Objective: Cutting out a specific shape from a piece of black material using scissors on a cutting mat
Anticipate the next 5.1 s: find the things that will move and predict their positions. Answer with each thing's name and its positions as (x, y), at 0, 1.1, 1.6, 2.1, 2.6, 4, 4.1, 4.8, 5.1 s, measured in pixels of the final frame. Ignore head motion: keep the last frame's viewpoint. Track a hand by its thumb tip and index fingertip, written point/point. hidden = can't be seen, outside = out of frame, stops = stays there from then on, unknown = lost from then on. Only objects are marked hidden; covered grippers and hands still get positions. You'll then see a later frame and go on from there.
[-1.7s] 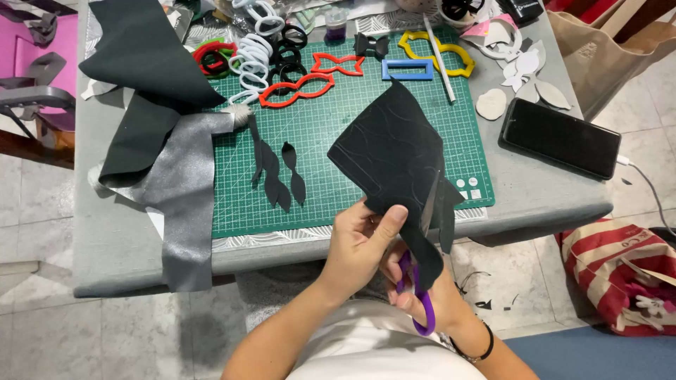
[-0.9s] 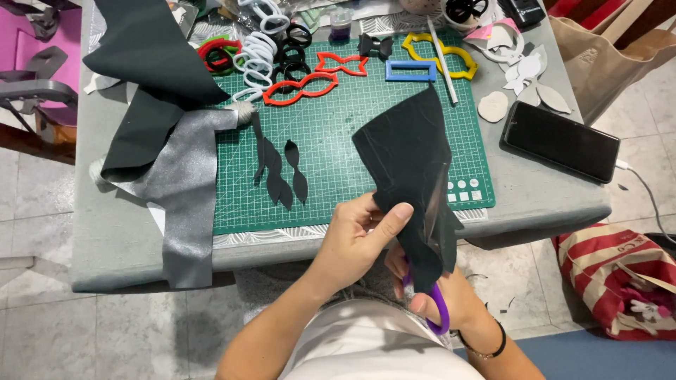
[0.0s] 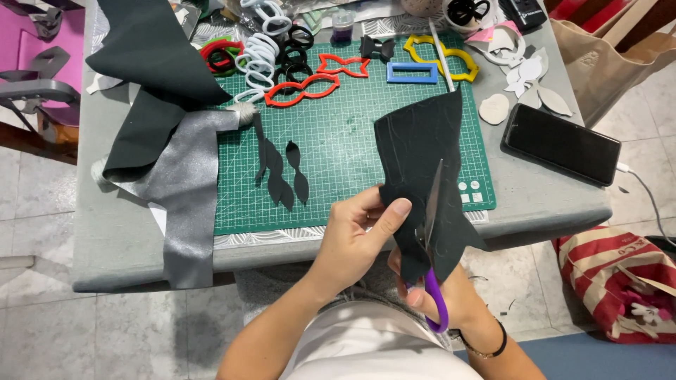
purple-handled scissors: (429, 253) (429, 255) (428, 243) (428, 246) (431, 239) (441, 247) (441, 247) (429, 248) (428, 251)
black sheet with traced outlines: (423, 171) (429, 162) (445, 172) (449, 176) (465, 181) (466, 207) (466, 207) (451, 191) (451, 193)
left hand: (405, 205)/(408, 214) (403, 190)/(375, 208) (412, 199)/(409, 213) (411, 202)/(392, 223) (413, 205)/(390, 228) (414, 217)/(390, 231) (414, 217)/(393, 231) (414, 211)/(398, 231) (414, 215)/(398, 237)
right hand: (411, 296)/(397, 282) (437, 305)/(407, 293) (418, 289)/(393, 284) (416, 293)/(417, 287) (426, 300)/(414, 274) (438, 308)/(446, 283) (438, 307)/(449, 283) (416, 299)/(401, 287) (412, 301)/(397, 289)

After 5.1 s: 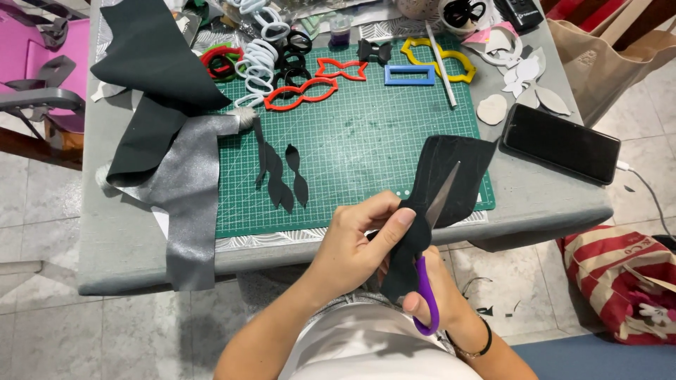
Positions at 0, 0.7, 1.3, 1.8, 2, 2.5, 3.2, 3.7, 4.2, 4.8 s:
purple-handled scissors: (425, 251) (425, 249) (425, 240) (417, 237) (422, 225) (427, 224) (431, 173) (480, 135) (475, 166) (412, 233)
black sheet with traced outlines: (441, 192) (443, 193) (430, 178) (395, 175) (419, 200) (419, 208) (412, 145) stops
black bow-shaped cutout: hidden hidden hidden hidden hidden hidden (392, 166) (427, 167) (410, 151) (391, 153)
left hand: (409, 215)/(394, 237) (409, 214)/(390, 236) (400, 200)/(398, 207) (389, 182)/(383, 178) (393, 188)/(388, 198) (394, 188)/(393, 198) (396, 153)/(398, 162) (381, 143)/(403, 143) (412, 185)/(412, 179) (395, 179)/(389, 186)
right hand: (407, 300)/(395, 289) (403, 292)/(407, 285) (417, 292)/(413, 273) (410, 292)/(412, 265) (422, 282)/(420, 261) (427, 281)/(430, 257) (411, 210)/(430, 215) (435, 162)/(435, 162) (422, 188)/(424, 192) (400, 277)/(403, 266)

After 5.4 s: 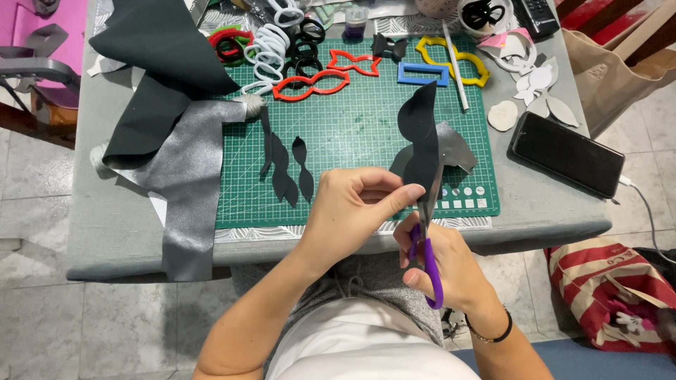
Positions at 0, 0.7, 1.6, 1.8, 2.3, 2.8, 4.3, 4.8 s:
purple-handled scissors: (426, 230) (428, 234) (431, 236) (432, 237) (431, 237) (435, 236) stops
black bow-shaped cutout: (420, 142) (422, 145) (399, 169) (398, 166) (403, 157) (406, 158) (438, 169) (442, 173)
left hand: (418, 191)/(407, 200) (421, 193)/(412, 193) (420, 204)/(402, 218) (415, 205)/(402, 206) (420, 194)/(404, 207) (420, 200)/(404, 210) (424, 203)/(422, 208) (425, 204)/(425, 207)
right hand: (408, 277)/(406, 257) (407, 278)/(419, 266) (426, 287)/(407, 268) (421, 285)/(413, 273) (416, 279)/(410, 271) (423, 286)/(415, 269) (428, 290)/(421, 270) (430, 297)/(423, 274)

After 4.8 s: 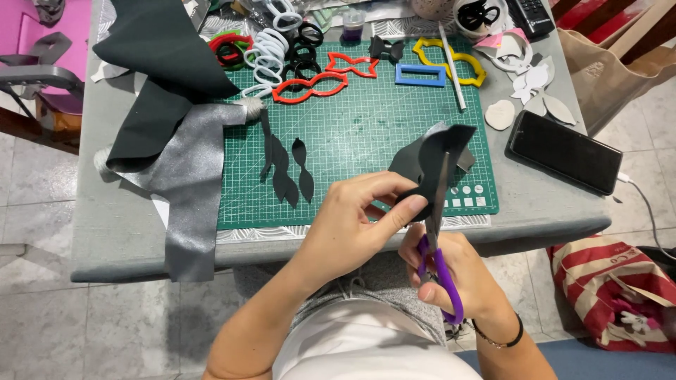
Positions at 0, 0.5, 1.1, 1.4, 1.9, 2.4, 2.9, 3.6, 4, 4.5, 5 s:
purple-handled scissors: (434, 237) (438, 237) (447, 237) (451, 238) (442, 235) (436, 239) (433, 238) (429, 236) (428, 231) stops
black bow-shaped cutout: (437, 171) (444, 179) (440, 190) (442, 192) (427, 192) (423, 205) (424, 203) (423, 208) (428, 211) (428, 211) (426, 216)
left hand: (421, 201)/(422, 204) (421, 205)/(418, 213) (418, 214)/(420, 218) (421, 215)/(422, 219) (425, 204)/(424, 205) (413, 212)/(407, 220) (414, 210)/(398, 224) (416, 194)/(416, 198) (417, 199)/(408, 207) (413, 200)/(411, 206) (417, 198)/(413, 199)
right hand: (427, 292)/(421, 271) (427, 289)/(432, 272) (438, 296)/(452, 276) (443, 295)/(459, 274) (427, 286)/(424, 273) (421, 293)/(419, 274) (412, 285)/(426, 277) (417, 286)/(417, 269) (418, 287)/(403, 261) (416, 280)/(396, 225) (418, 289)/(406, 265)

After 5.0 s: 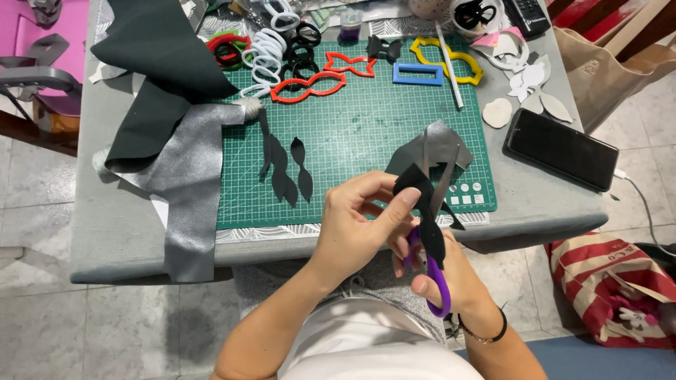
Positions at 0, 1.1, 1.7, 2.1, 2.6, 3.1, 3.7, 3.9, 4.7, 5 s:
purple-handled scissors: (429, 228) (427, 229) (424, 232) (429, 235) (426, 231) (432, 234) (438, 236) (438, 235) (409, 222) (433, 214)
black bow-shaped cutout: (425, 213) (414, 210) (406, 214) (406, 214) (406, 215) (410, 218) (409, 221) (409, 221) (403, 218) (350, 205)
left hand: (416, 195)/(412, 197) (407, 191)/(407, 196) (408, 194)/(409, 197) (409, 195)/(409, 194) (409, 197)/(409, 201) (413, 203)/(413, 210) (412, 206)/(414, 211) (411, 206)/(415, 211) (398, 189)/(396, 200) (340, 183)/(343, 180)
right hand: (418, 286)/(406, 262) (413, 278)/(417, 272) (415, 286)/(417, 273) (419, 287)/(425, 273) (421, 286)/(415, 268) (429, 292)/(423, 267) (431, 293)/(436, 270) (431, 292)/(442, 269) (384, 260)/(394, 260) (400, 247)/(413, 255)

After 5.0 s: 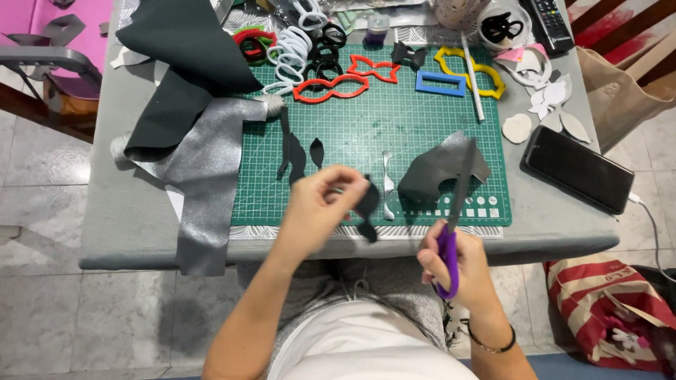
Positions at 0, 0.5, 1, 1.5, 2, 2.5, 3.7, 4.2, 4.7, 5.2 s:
purple-handled scissors: (452, 224) (488, 235) (571, 229) (513, 219) (478, 217) (508, 222) (447, 255) (448, 241) stops
black sheet with traced outlines: (438, 169) (438, 169) (438, 169) (449, 159) (412, 186) (420, 201) (417, 202) (423, 214) (425, 218) (417, 213)
black bow-shaped cutout: (367, 209) (313, 193) stops
thin black and silver offcut strip: (388, 186) (387, 166) hidden hidden hidden hidden hidden hidden hidden hidden
left hand: (362, 186)/(365, 184) (394, 222)/(392, 194) (479, 318)/(464, 281) (404, 178)/(411, 179) (395, 199)/(390, 148) (405, 217)/(409, 205) (437, 202)/(415, 261) (442, 214)/(438, 216) (446, 217)/(437, 219) (438, 213)/(421, 256)
right hand: (417, 255)/(428, 263) (447, 253)/(462, 266) (516, 238)/(523, 248) (471, 233)/(477, 241) (438, 234)/(441, 225) (452, 233)/(465, 239) (438, 296)/(412, 270) (431, 281)/(429, 276) (429, 276)/(425, 273) (429, 266)/(425, 272)

